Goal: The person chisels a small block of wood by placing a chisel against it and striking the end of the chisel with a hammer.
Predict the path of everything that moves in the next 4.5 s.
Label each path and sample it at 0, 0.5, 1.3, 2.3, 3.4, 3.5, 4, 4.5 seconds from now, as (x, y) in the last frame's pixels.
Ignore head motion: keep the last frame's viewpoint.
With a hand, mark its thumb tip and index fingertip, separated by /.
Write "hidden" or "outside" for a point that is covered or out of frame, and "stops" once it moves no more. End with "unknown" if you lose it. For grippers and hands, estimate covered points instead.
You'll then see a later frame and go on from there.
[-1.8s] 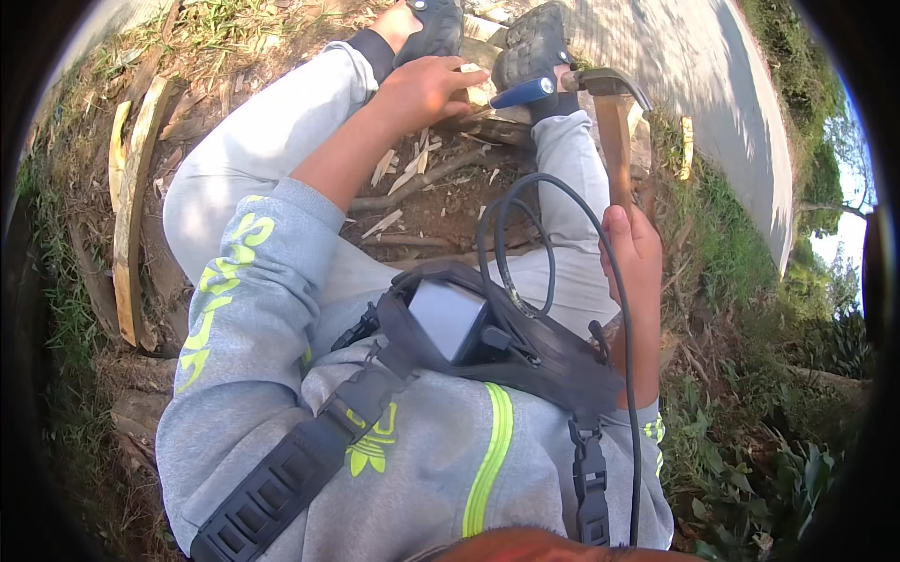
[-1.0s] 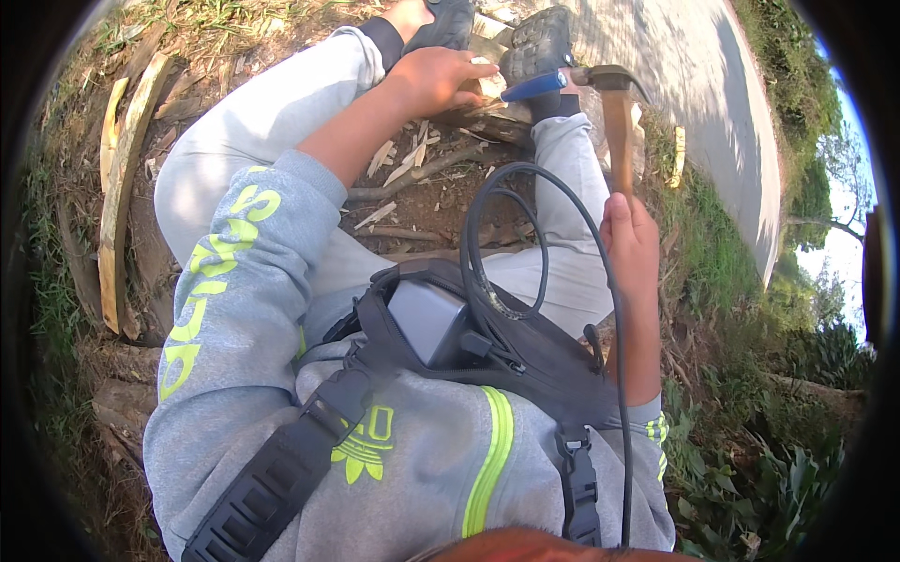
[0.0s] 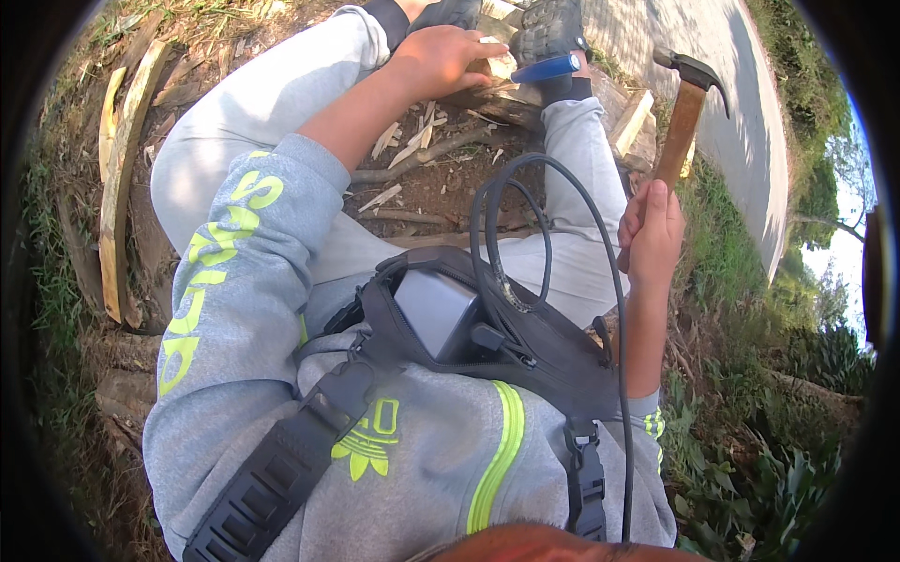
claw hammer with wooden handle: (678, 138) (554, 143) (592, 96) (598, 81) stops
blue-handled chisel: (536, 72) (544, 53) (534, 49) (451, 60) (508, 128) (511, 133) (507, 159) (482, 172)
small block of wood: (496, 67) (506, 63) (496, 66) (418, 124) (455, 157) (455, 164) (452, 169) (445, 172)
left hand: (483, 78)/(502, 49) (501, 72)/(505, 42) (500, 84)/(489, 44) (415, 55)/(434, 86) (497, 98)/(481, 114) (493, 90)/(496, 131) (517, 94)/(503, 137) (500, 126)/(511, 136)
right hand: (656, 181)/(633, 201) (547, 186)/(531, 203) (595, 123)/(604, 114) (566, 70)/(554, 62) (585, 50)/(562, 79) (593, 58)/(574, 90) (629, 86)/(609, 137) (600, 86)/(581, 146)

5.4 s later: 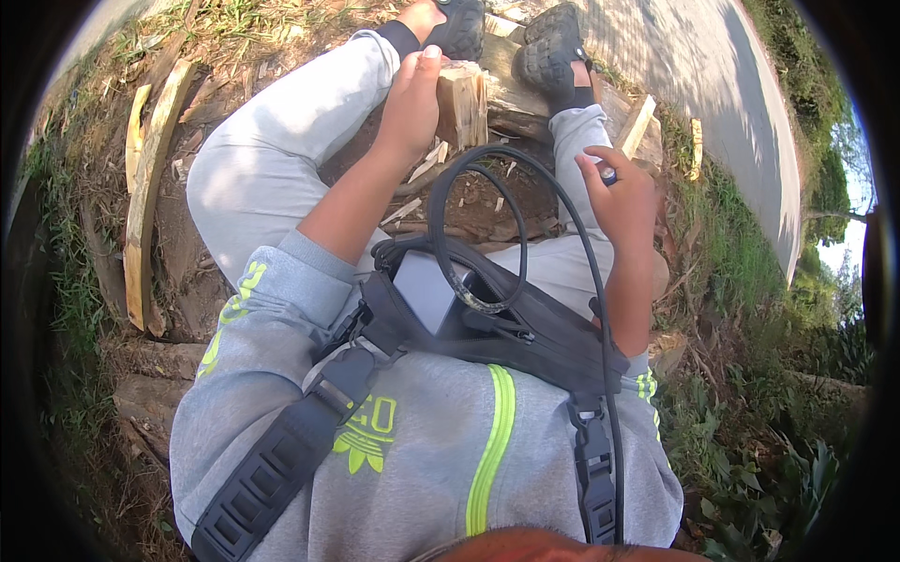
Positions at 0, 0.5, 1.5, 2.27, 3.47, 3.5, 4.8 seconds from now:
blue-handled chisel: (606, 174) (503, 154) (490, 166) (475, 177) (561, 148) (563, 146) (573, 102)
small block of wood: (463, 107) (469, 120) (457, 128) (454, 135) (464, 111) (463, 107) (489, 79)
left hand: (430, 48)/(446, 65) (445, 67)/(460, 86) (430, 67)/(452, 85) (439, 86)/(461, 99) (472, 127)/(440, 85) (469, 129)/(439, 84) (465, 115)/(484, 75)
right hand: (582, 160)/(592, 153) (470, 153)/(491, 137) (462, 159)/(487, 160) (452, 179)/(461, 170) (614, 128)/(598, 154) (617, 128)/(600, 153) (595, 86)/(575, 94)

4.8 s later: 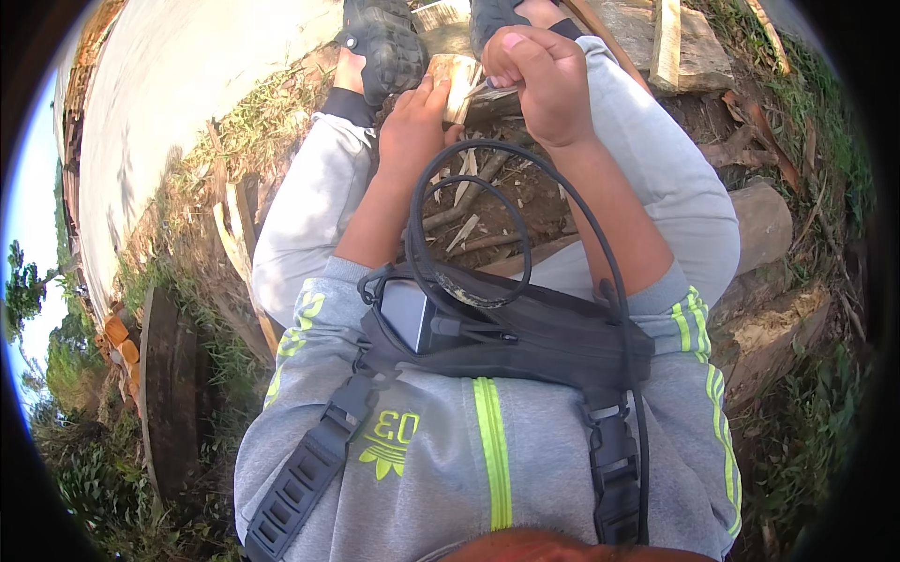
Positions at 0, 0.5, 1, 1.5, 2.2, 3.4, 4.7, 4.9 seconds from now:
claw hammer with wooden handle: (605, 39) (605, 39) (605, 39) (605, 39) (602, 31) (662, 72) (563, 79) (556, 74)
blue-handled chisel: (492, 81) (483, 80) (482, 77) (489, 66) (422, 56) (451, 31) (472, 51) (459, 44)
left hand: (454, 129)/(444, 82) (461, 128)/(444, 83) (462, 118)/(445, 79) (479, 99)/(450, 34) (461, 54)/(465, 53) (488, 27)/(488, 33) (507, 42)/(494, 66) (501, 43)/(496, 56)
right hand: (503, 41)/(492, 68) (494, 43)/(478, 59) (494, 46)/(477, 58) (465, 52)/(456, 59) (634, 58)/(634, 55) (638, 126)/(659, 111) (609, 158)/(634, 146) (605, 152)/(633, 140)

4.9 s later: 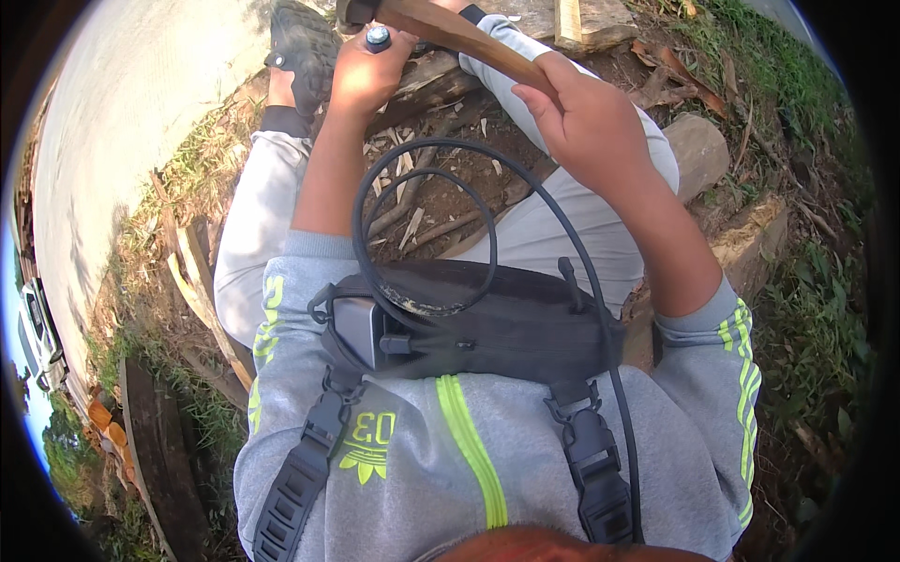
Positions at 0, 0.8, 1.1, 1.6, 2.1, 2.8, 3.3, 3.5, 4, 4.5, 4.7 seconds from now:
claw hammer with wooden handle: (464, 41) (485, 28) (511, 21) (473, 36) (513, 48) (458, 91) (470, 54) (441, 76) (458, 64) (437, 88) (440, 82)
blue-handled chisel: (377, 39) (380, 33) (386, 33) (381, 35) hidden hidden (341, 52) (356, 90) (281, 103) (283, 107) (290, 76)
small block of wood: hidden hidden hidden hidden (382, 83) (379, 85) (377, 95) (376, 94) (350, 80) (358, 83) (366, 75)
left hand: (413, 31)/(410, 44) (413, 27)/(412, 28) (415, 23)/(416, 23) (410, 26)/(410, 28) (380, 16)/(383, 34) (363, 12)/(366, 35) (374, 44)/(367, 67) (348, 31)/(344, 61) (234, 99)/(238, 115) (239, 107)/(250, 113) (237, 74)/(255, 72)
right hand: (519, 88)/(542, 75) (511, 79)/(530, 69) (520, 93)/(539, 81) (513, 72)/(532, 61) (521, 98)/(527, 107) (493, 122)/(510, 117) (487, 98)/(500, 105) (478, 110)/(492, 108) (486, 100)/(495, 109) (471, 118)/(481, 124) (475, 116)/(484, 120)

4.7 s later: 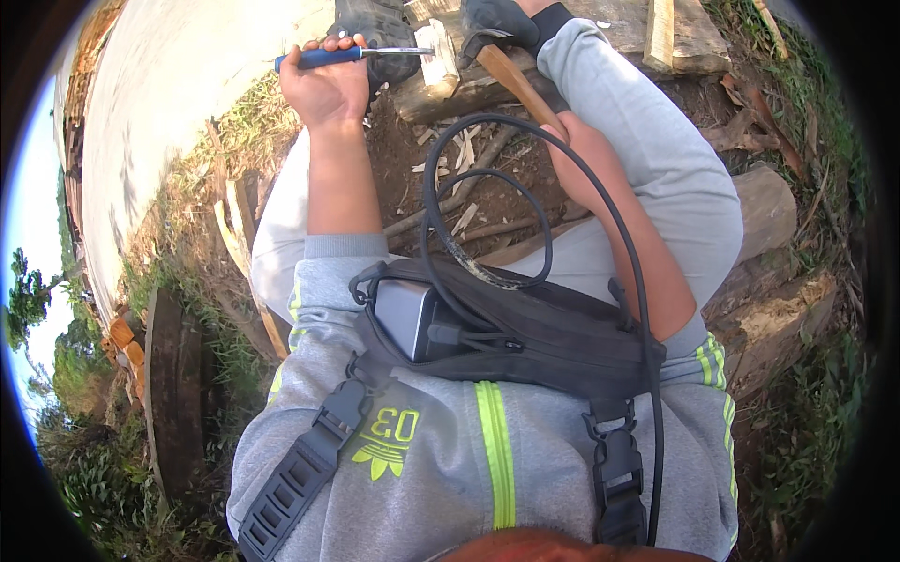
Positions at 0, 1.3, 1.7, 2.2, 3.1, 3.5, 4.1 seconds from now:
claw hammer with wooden handle: (515, 83) outside hidden outside (600, 61) (593, 83) (526, 111)
blue-handled chisel: (352, 53) (469, 13) (490, 9) (495, 11) (476, 23) (356, 74) (323, 103)
small block of wood: (437, 59) (423, 64) (423, 64) (423, 64) (429, 71) (432, 75) (401, 86)
left hand: (295, 46)/(314, 46) (505, 12)/(510, 8) (521, 8)/(515, 11) (525, 17)/(516, 17) (503, 20)/(500, 18) (337, 44)/(349, 65) (282, 92)/(302, 91)
right hand: (546, 128)/(556, 132) (645, 74)/(675, 98) (654, 91)/(671, 99) (676, 82)/(681, 94) (614, 123)/(611, 148) (599, 135)/(595, 158) (565, 161)/(575, 172)

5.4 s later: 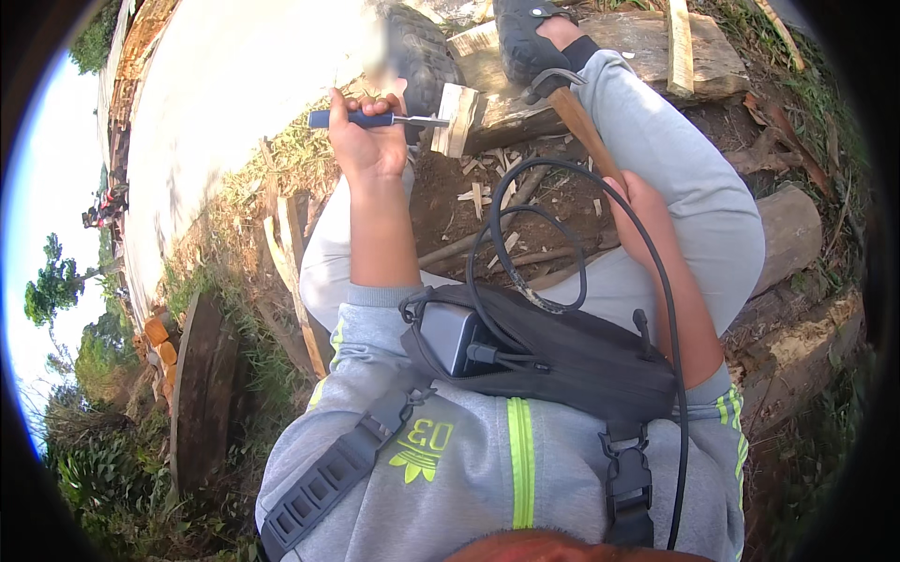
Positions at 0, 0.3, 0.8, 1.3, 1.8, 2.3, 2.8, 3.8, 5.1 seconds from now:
claw hammer with wooden handle: (582, 126) (592, 122) (589, 124) (573, 130) (566, 118) (553, 112) (555, 127) (543, 149) (542, 151)
blue-handled chisel: (377, 119) (431, 107) (443, 87) (462, 55) (472, 15) (465, 3) (440, 22) (434, 46) (461, 22)
small block of wood: (456, 121) (471, 135) (488, 119) (491, 118) (487, 114) (488, 109) stops
left hand: (328, 98)/(350, 108) (407, 81)/(422, 84) (442, 69)/(441, 65) (493, 51)/(474, 56) (506, 2)/(494, 48) outside/(492, 36) outside/(448, 9) (470, 25)/(465, 52) outside/(484, 23)
right hand: (607, 180)/(618, 196) (613, 177)/(619, 194) (611, 177)/(620, 193) (604, 183)/(617, 194) (572, 173)/(580, 167) (570, 168)/(579, 165) (577, 174)/(589, 180) (581, 189)/(594, 189) (580, 189)/(595, 192)

